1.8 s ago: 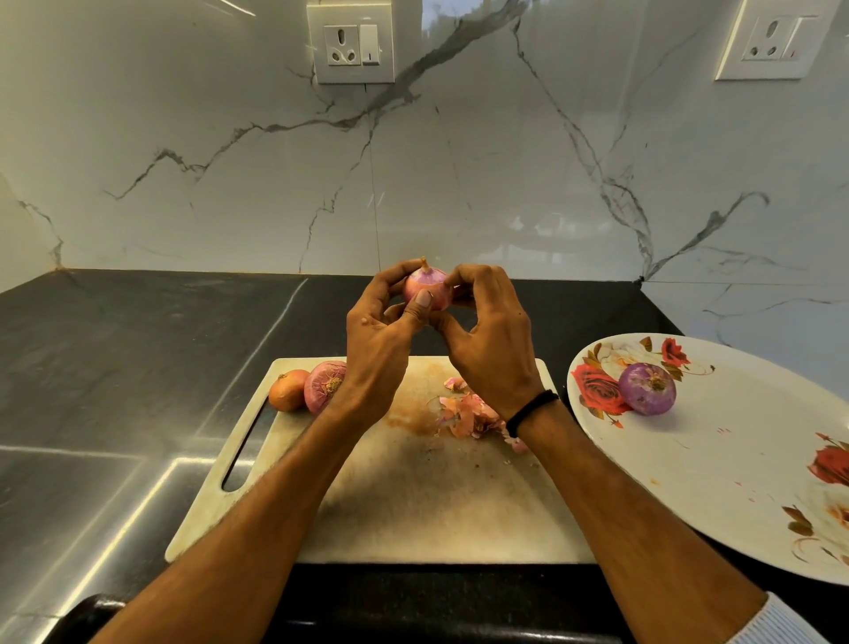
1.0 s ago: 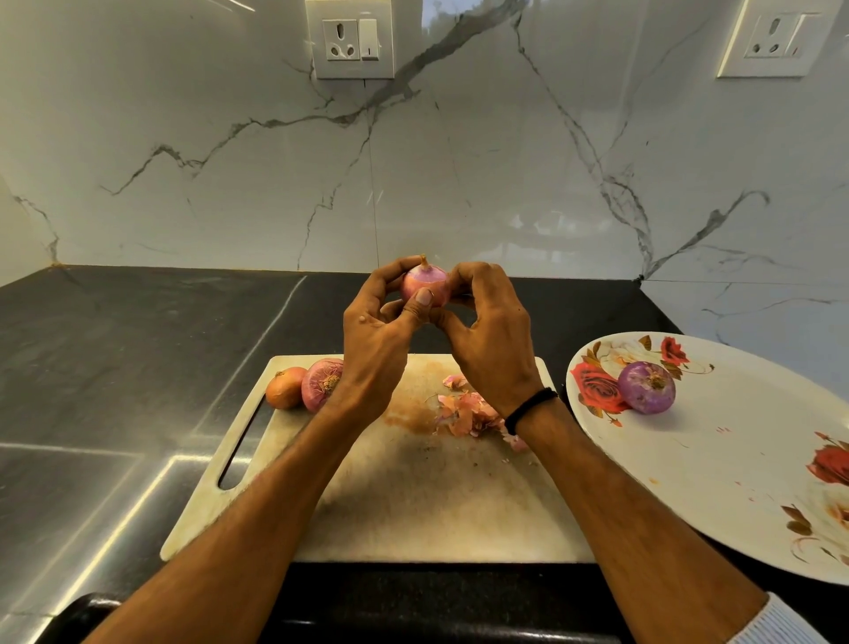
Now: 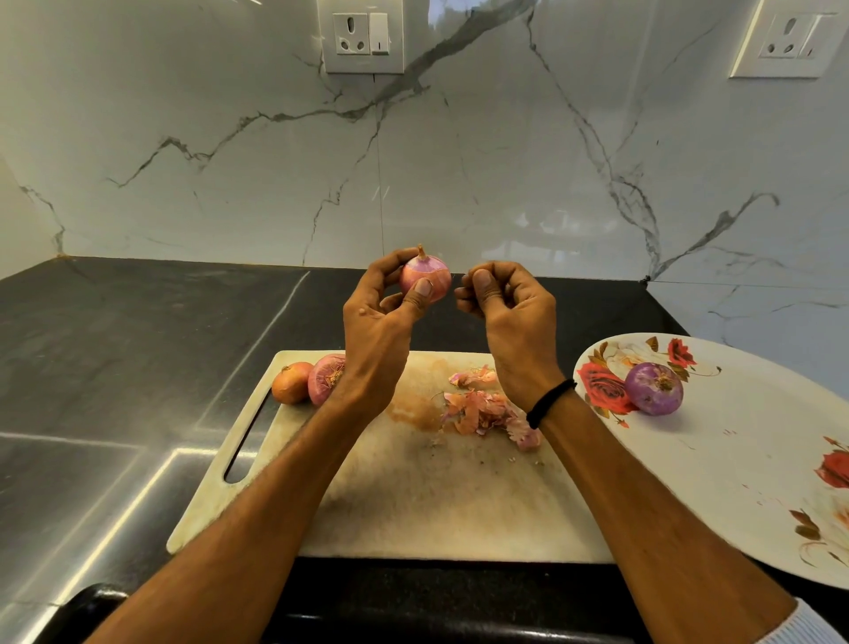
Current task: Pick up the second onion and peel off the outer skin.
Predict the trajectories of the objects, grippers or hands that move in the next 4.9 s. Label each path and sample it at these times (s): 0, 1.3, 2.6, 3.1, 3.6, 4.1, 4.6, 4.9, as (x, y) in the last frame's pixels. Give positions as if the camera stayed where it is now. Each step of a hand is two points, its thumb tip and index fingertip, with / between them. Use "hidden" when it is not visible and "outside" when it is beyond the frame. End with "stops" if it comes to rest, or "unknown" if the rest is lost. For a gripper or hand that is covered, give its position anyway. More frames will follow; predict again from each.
left hand: (430, 283)/(412, 252) (440, 291)/(425, 258) (440, 293)/(425, 260) (441, 295)/(427, 261) (441, 289)/(427, 257) (438, 289)/(425, 257) (442, 292)/(429, 260) (435, 290)/(422, 257)
right hand: (481, 278)/(471, 275) (436, 305)/(461, 282) (440, 305)/(459, 283) stops

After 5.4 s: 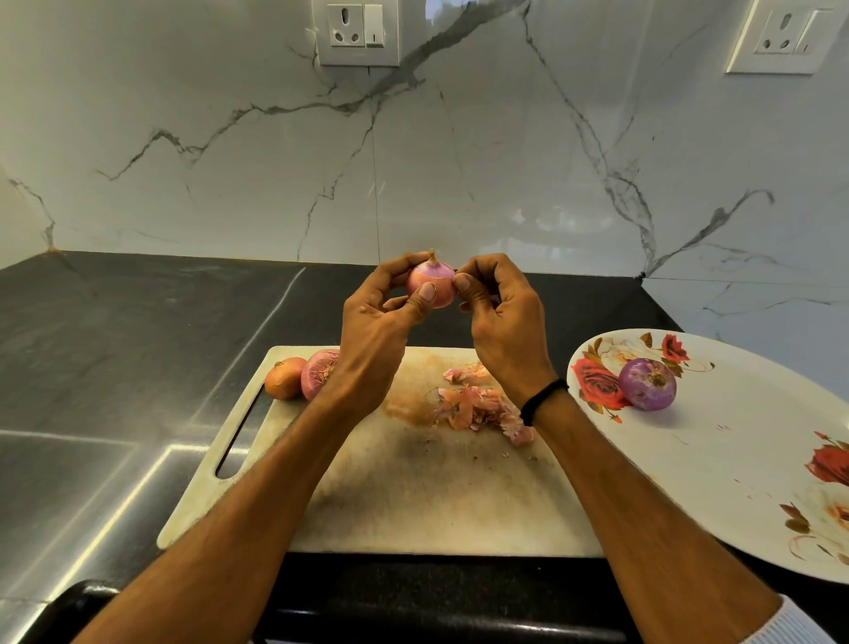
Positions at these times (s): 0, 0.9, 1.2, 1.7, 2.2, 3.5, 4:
small pinkish-red onion: (432, 283) (413, 270) (419, 274) (428, 280) (430, 283) (427, 279) (422, 279)
left hand: (435, 286)/(424, 255) (404, 271)/(401, 254) (402, 269)/(407, 260) (409, 273)/(421, 270) (412, 277)/(422, 270) (408, 273)/(422, 269) (412, 272)/(419, 262)
right hand: (460, 278)/(462, 275) (466, 279)/(477, 265) (454, 285)/(468, 284) (432, 302)/(451, 272) (437, 299)/(454, 278) (439, 297)/(452, 275) (451, 280)/(456, 270)

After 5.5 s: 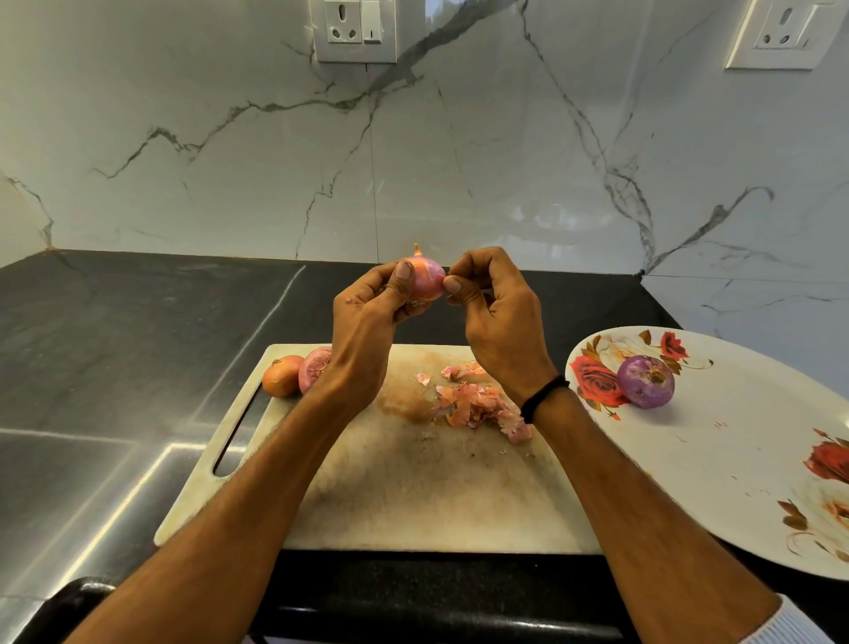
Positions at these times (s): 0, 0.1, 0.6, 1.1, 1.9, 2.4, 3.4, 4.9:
small pinkish-red onion: (422, 277) (422, 277) (419, 274) (406, 268) (418, 272) (413, 270) (421, 272) (423, 271)
left hand: (406, 272)/(418, 264) (407, 271)/(419, 263) (408, 269)/(417, 261) (384, 262)/(396, 256) (406, 267)/(413, 260) (395, 261)/(406, 259) (405, 268)/(414, 261) (405, 268)/(417, 259)
right hand: (450, 278)/(456, 272) (448, 277)/(454, 268) (452, 278)/(453, 278) (445, 284)/(459, 291) (446, 281)/(450, 273) (440, 296)/(444, 294) (433, 294)/(452, 267) (440, 287)/(453, 268)

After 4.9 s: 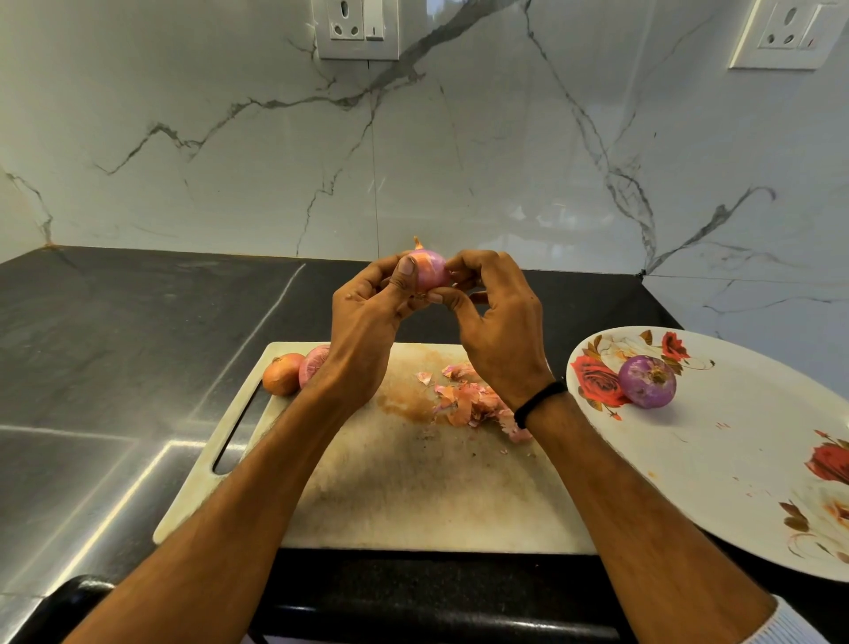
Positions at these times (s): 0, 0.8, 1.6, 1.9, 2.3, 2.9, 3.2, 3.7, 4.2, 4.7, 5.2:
small pinkish-red onion: (424, 270) (427, 281) (446, 277) (447, 279) (445, 281) (446, 283) (445, 285) (447, 288) (447, 289) (455, 278) (451, 282)
left hand: (407, 266)/(419, 258) (392, 259)/(421, 269) (434, 279)/(431, 260) (434, 279)/(434, 261) (436, 284)/(435, 268) (434, 285)/(437, 273) (436, 284)/(438, 264) (440, 290)/(441, 277) (439, 288)/(441, 274) (443, 289)/(425, 259) (445, 295)/(433, 260)
right hand: (442, 286)/(455, 266) (417, 320)/(438, 248) (437, 304)/(454, 248) (437, 306)/(453, 251) (438, 309)/(452, 256) (441, 309)/(450, 257) (439, 310)/(451, 257) (445, 314)/(453, 261) (442, 313)/(451, 260) (440, 306)/(458, 251) (443, 312)/(454, 255)

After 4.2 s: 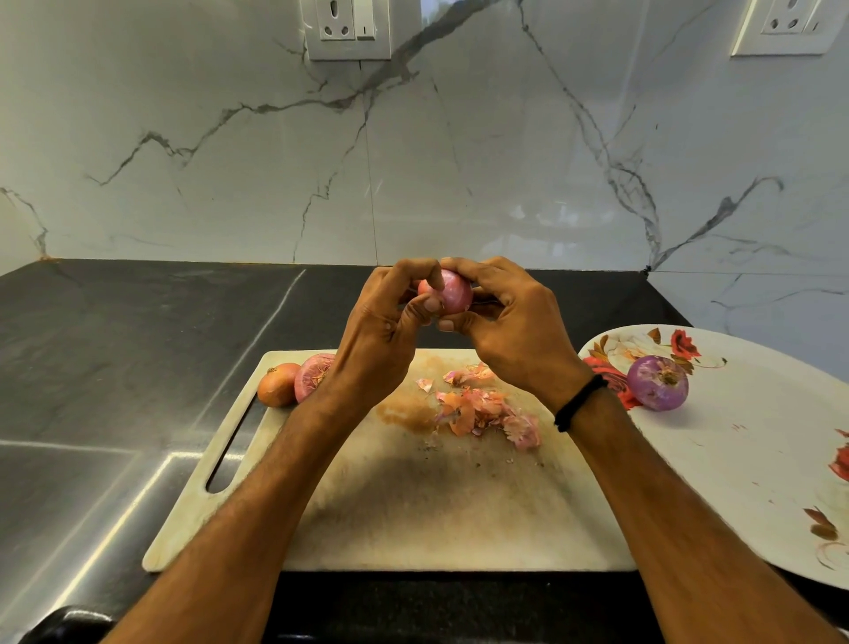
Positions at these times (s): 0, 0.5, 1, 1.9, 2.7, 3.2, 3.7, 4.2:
left hand: (437, 292)/(439, 277) (442, 293)/(422, 262) (444, 299)/(430, 263) (443, 304)/(431, 276) (453, 307)/(438, 280) (452, 302)/(433, 276) (450, 300)/(436, 272) (436, 296)/(431, 288)

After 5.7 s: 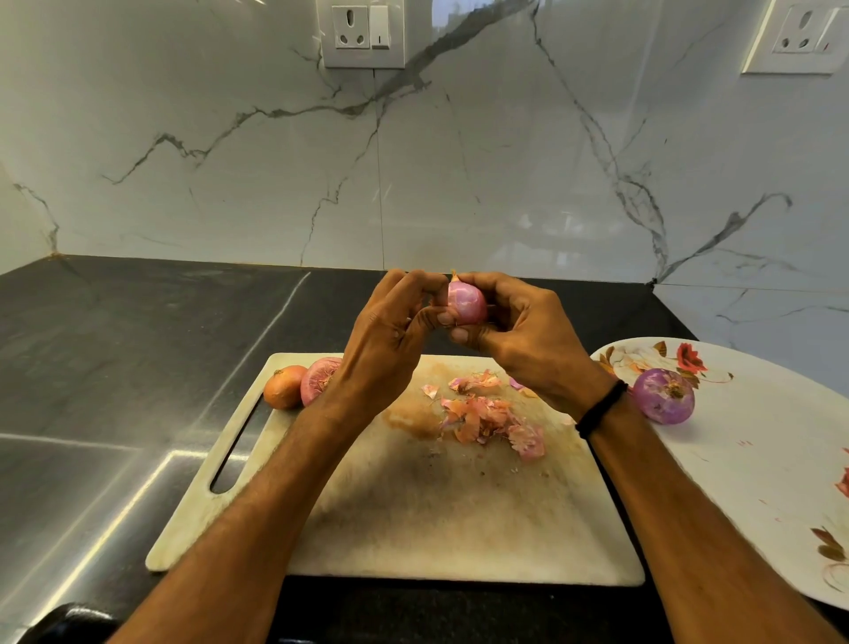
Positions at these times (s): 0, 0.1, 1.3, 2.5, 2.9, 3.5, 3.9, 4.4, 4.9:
small pinkish-red onion: (462, 303) (461, 304) (464, 296) (459, 312) (467, 305) (489, 283) (476, 294) (472, 303) (482, 289)
left hand: (446, 305)/(447, 288) (443, 306)/(442, 296) (423, 285)/(418, 274) (425, 297)/(431, 297) (427, 295)/(430, 295) (431, 314)/(439, 309) (442, 297)/(428, 289) (444, 300)/(437, 288) (441, 319)/(442, 316)
right hand: (450, 336)/(456, 280) (449, 334)/(456, 279) (472, 315)/(466, 275) (462, 334)/(459, 287) (472, 323)/(466, 281) (498, 286)/(487, 264) (487, 299)/(472, 277) (479, 304)/(464, 285) (499, 281)/(477, 278)

